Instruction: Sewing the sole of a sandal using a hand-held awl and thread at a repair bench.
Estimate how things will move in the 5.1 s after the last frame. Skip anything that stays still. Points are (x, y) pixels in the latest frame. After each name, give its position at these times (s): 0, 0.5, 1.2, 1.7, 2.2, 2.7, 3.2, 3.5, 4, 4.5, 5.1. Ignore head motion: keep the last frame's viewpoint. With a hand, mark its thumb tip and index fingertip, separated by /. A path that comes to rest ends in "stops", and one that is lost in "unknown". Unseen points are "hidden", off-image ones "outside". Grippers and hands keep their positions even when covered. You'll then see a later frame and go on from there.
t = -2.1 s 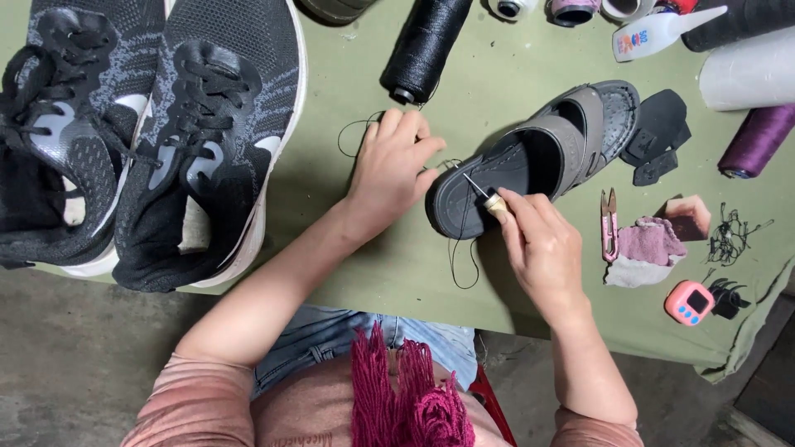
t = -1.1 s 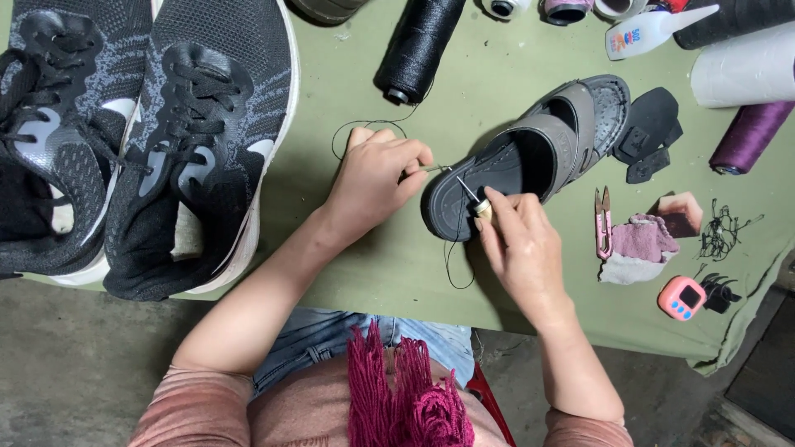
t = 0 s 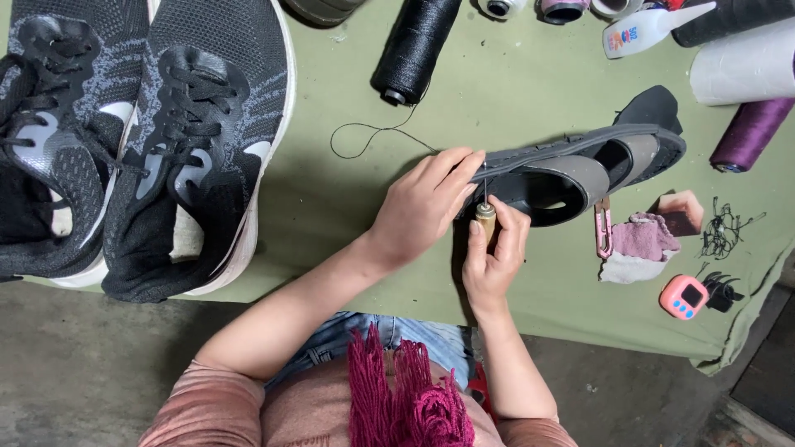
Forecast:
grey and black sandal: (562, 171) (563, 176) (561, 181) (562, 181) (561, 180) (561, 181) (561, 187) (561, 188) (554, 179) (548, 197) (546, 205)
wooden-handled awl: (486, 216) (489, 216) (486, 218) (485, 217) (485, 217) (484, 215) (486, 223) (487, 226) (481, 229) (479, 233) (485, 236)
right hand: (477, 222)/(494, 198) (479, 221)/(497, 198) (474, 223)/(496, 200) (474, 223)/(496, 200) (473, 222)/(496, 199) (470, 222)/(494, 200) (474, 230)/(497, 210) (478, 234)/(500, 212) (477, 240)/(481, 216) (471, 242)/(488, 217) (482, 247)/(484, 230)

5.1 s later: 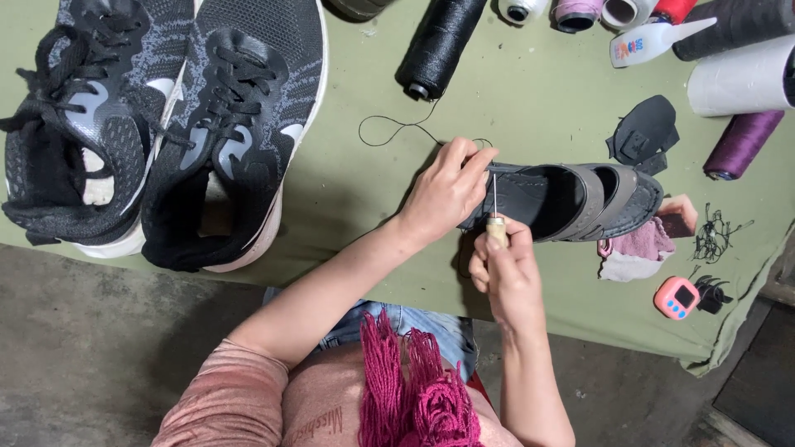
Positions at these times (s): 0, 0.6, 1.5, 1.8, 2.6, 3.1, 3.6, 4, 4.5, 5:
grey and black sandal: (555, 200) (553, 206) (542, 147) (541, 146) (545, 146) (544, 157) (550, 151) stops
wooden-handled awl: (496, 228) (492, 234) (554, 266) (574, 240) (592, 238) stops
strand of black thread: (429, 132) (430, 132) (476, 165) (476, 165) (487, 170) (507, 171) (486, 158) (503, 178) (514, 178) (490, 145)
left hand: (483, 171)/(493, 152) (485, 173)/(495, 153) (459, 146)/(458, 125) (453, 144)/(452, 127) (463, 183)/(461, 143) (495, 159)/(489, 167) (470, 163)/(468, 165) (487, 174)/(491, 177) (484, 172)/(499, 168) (555, 254)/(585, 238)
right hand: (492, 239)/(494, 223) (484, 242)/(495, 223) (544, 268)/(556, 248) (558, 241)/(595, 225) (501, 165)/(497, 174) (519, 171)/(517, 180) (497, 189)/(518, 169) (506, 190)/(503, 189) (527, 189)/(529, 173) (511, 193)/(510, 175)

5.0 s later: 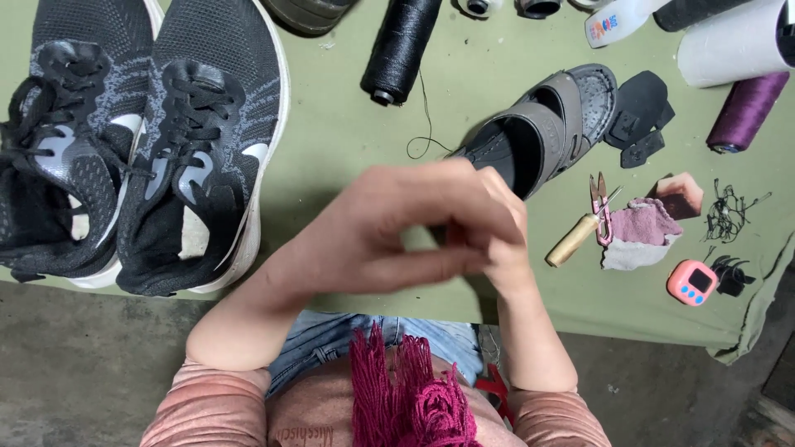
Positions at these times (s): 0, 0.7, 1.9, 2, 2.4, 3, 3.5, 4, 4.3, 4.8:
wooden-handled awl: (579, 232) (579, 232) (579, 232) (579, 232) (579, 232) (579, 232) (579, 232) (579, 232) (579, 232) (598, 241)
strand of black thread: (437, 147) (477, 174) (434, 182) (437, 184) (444, 185) (452, 192) (451, 193) (439, 179) (406, 138) (406, 138)
left hand: (493, 255)/(516, 237) (441, 137)/(445, 136) (416, 187)/(419, 167) (419, 183)/(411, 189) (445, 152)/(447, 166) (442, 115)/(443, 136) (444, 105)/(444, 125) (375, 161)/(375, 173) (347, 199)/(308, 146) (446, 227)/(432, 186)
right hand: (480, 191)/(480, 173) (619, 209)/(591, 215) (481, 216)/(489, 201) (482, 213)/(486, 210) (448, 252)/(446, 262) (460, 255)/(454, 266) (483, 236)/(475, 254) (534, 304)/(526, 303) (620, 274)/(631, 268) (595, 246)/(641, 231)

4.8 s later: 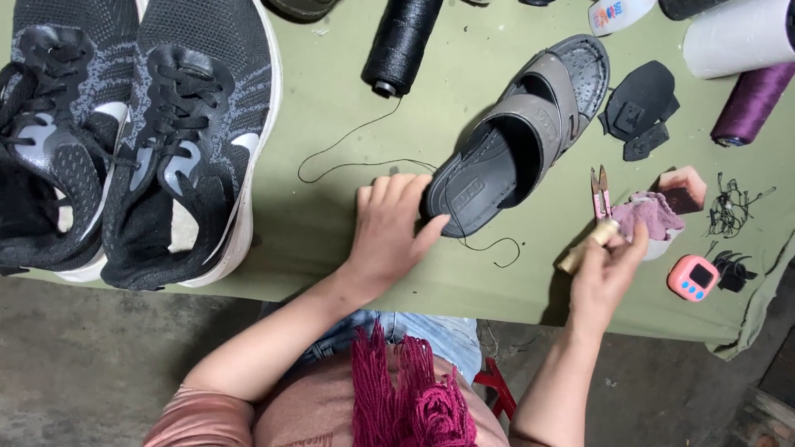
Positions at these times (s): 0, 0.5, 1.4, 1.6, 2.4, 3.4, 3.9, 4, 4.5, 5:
grey and black sandal: (519, 135) (523, 147) (503, 142) (504, 143) (509, 152) (485, 135) (490, 132) (488, 133) (484, 129) (508, 137)
wooden-handled awl: (599, 236) (491, 224) (460, 205) (461, 205) (462, 215) (431, 177) (437, 185) (438, 186) (436, 201) (443, 200)
strand of black thread: (429, 166) (429, 166) (429, 166) (429, 166) (429, 166) (429, 166) (429, 166) (403, 126) (394, 142) (413, 140)
left hand: (444, 221)/(430, 180) (423, 190)/(425, 157) (410, 178)/(406, 151) (411, 177)/(407, 151) (412, 191)/(417, 171) (403, 173)/(402, 149) (380, 131)/(387, 112) (394, 130)/(411, 108) (380, 135)/(385, 139) (403, 140)/(403, 146)
right hand: (596, 241)/(643, 226) (492, 239)/(491, 213) (467, 217)/(463, 192) (467, 216)/(463, 191) (468, 230)/(464, 212) (440, 193)/(433, 173) (445, 200)/(444, 170) (457, 201)/(446, 170) (438, 216)/(439, 189) (443, 211)/(456, 187)

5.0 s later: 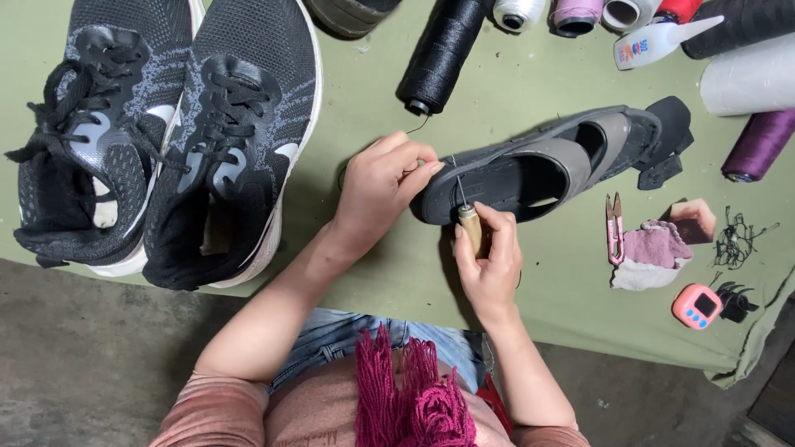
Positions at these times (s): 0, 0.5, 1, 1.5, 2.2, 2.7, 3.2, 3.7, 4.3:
grey and black sandal: (534, 163) (541, 168) (547, 171) (553, 180) (549, 179) (552, 182) (548, 183) (548, 187) (534, 182)
wooden-handled awl: (468, 219) (470, 221) (470, 222) (471, 219) (471, 219) (472, 221) (472, 229) (468, 232) (484, 256)
strand of black thread: (442, 159) (451, 161) (359, 159) (359, 159) (359, 159) (359, 159) (359, 159) (357, 159) (465, 221)
left hand: (435, 159)/(434, 165) (442, 146)/(443, 155) (455, 202)/(453, 162) (445, 187)/(459, 159) (446, 176)/(459, 140) (447, 175)/(456, 135) (451, 175)/(460, 136) (451, 177)/(460, 138) (450, 164)/(459, 124)
right hand: (464, 228)/(479, 206) (460, 227)/(478, 215) (456, 228)/(480, 215) (460, 225)/(472, 208) (460, 225)/(479, 212) (462, 228)/(481, 215) (471, 237)/(474, 226) (460, 238)/(473, 225) (477, 258)/(483, 248)

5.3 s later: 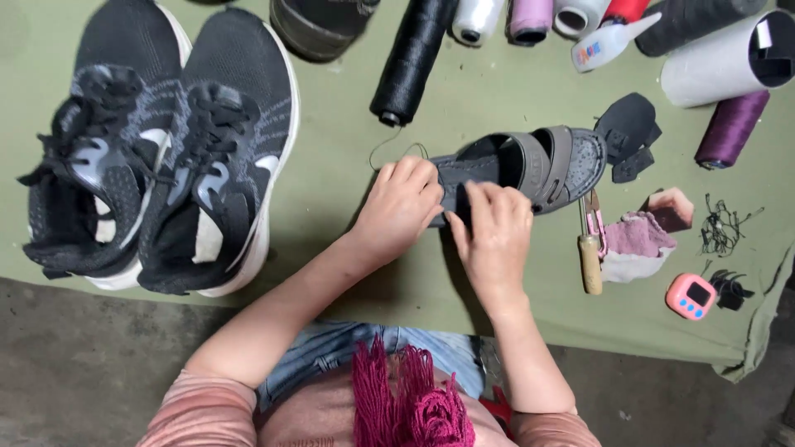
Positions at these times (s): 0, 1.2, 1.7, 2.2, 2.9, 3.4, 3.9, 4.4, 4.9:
strand of black thread: (416, 145) (433, 170) (439, 175) (450, 194) (434, 196) (431, 198) (419, 185) (418, 187) (397, 157)
left hand: (437, 206)/(426, 199) (421, 173)/(435, 139) (424, 160)/(447, 113) (417, 177)/(415, 187) (377, 123)/(385, 140) (383, 125)/(388, 148) (403, 167)/(394, 159) (421, 204)/(428, 162) (424, 202)/(430, 184)
right hand: (448, 214)/(467, 186) (485, 181)/(483, 169) (491, 196)/(473, 202) (551, 205)/(530, 219) (520, 219)/(512, 244) (528, 219)/(532, 248) (480, 218)/(479, 231) (451, 218)/(451, 214) (446, 224)/(442, 217)

